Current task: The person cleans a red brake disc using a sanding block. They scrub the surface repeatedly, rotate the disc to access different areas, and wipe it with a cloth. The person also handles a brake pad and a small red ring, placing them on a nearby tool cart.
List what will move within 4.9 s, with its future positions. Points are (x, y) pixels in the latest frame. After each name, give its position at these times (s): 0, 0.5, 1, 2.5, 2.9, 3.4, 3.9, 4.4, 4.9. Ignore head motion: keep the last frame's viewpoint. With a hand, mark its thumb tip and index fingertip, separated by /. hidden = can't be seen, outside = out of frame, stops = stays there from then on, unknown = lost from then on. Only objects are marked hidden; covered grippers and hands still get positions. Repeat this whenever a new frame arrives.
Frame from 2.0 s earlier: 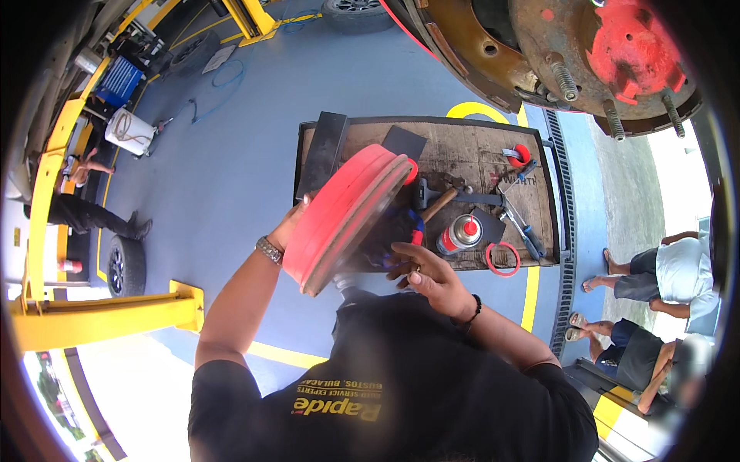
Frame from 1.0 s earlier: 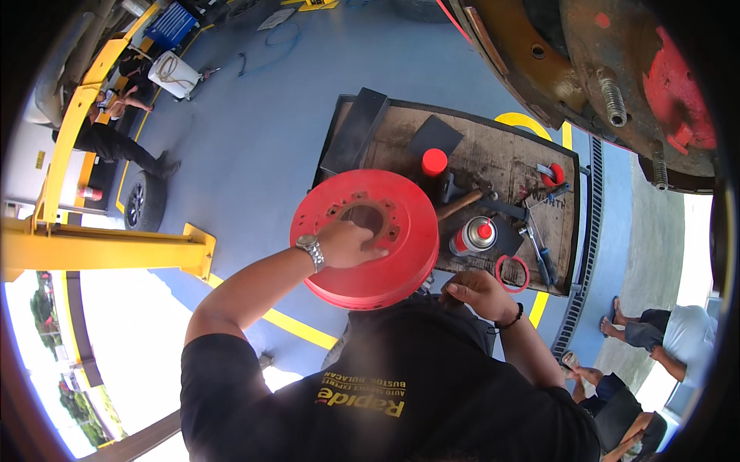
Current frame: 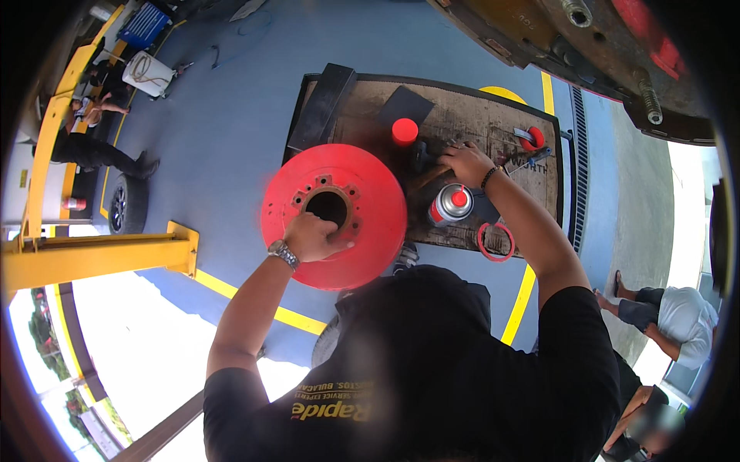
wooden-handled hammer: (432, 173) (469, 169) (442, 102) (440, 113) stops
small red ring: (496, 241) (496, 241) (496, 241) (503, 241) (512, 259) (345, 226) (266, 270) (207, 291) (276, 262)
dark sandpaper piece: (484, 208) (484, 208) (484, 208) (542, 206) (540, 283) (517, 256) (298, 261) (236, 298) (287, 269)
left hand: (348, 245)/(324, 243) (344, 238)/(327, 242) (350, 240)/(328, 238) (484, 255)/(487, 247) (481, 254)/(484, 246) (337, 249)/(332, 238) (324, 305)/(289, 220) (297, 312)/(273, 262) (315, 281)/(322, 249)
right hand: (448, 177)/(443, 161) (514, 161)/(504, 148) (479, 124)/(477, 109) (542, 208)/(547, 198) (545, 286)/(551, 274) (521, 256)/(531, 236) (359, 266)/(340, 250) (321, 302)/(305, 287) (334, 282)/(321, 270)

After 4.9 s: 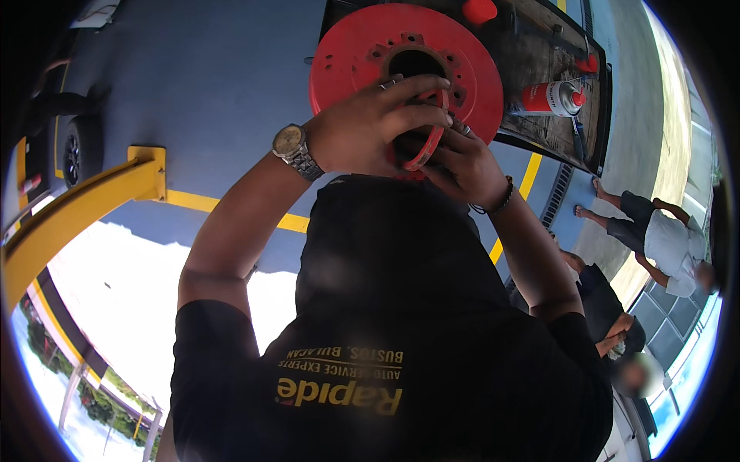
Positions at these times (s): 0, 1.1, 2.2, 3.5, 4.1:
dark sandpaper piece: (414, 144) (427, 144) stops
left hand: (402, 164)/(445, 119) (405, 172)/(449, 100) (407, 171)/(452, 107) (419, 163)/(447, 91) (413, 156)/(454, 99)
right hand: (427, 167)/(415, 149) (436, 169)/(415, 147) (425, 182)/(409, 160) (433, 159)/(424, 136) (427, 167)/(412, 146)

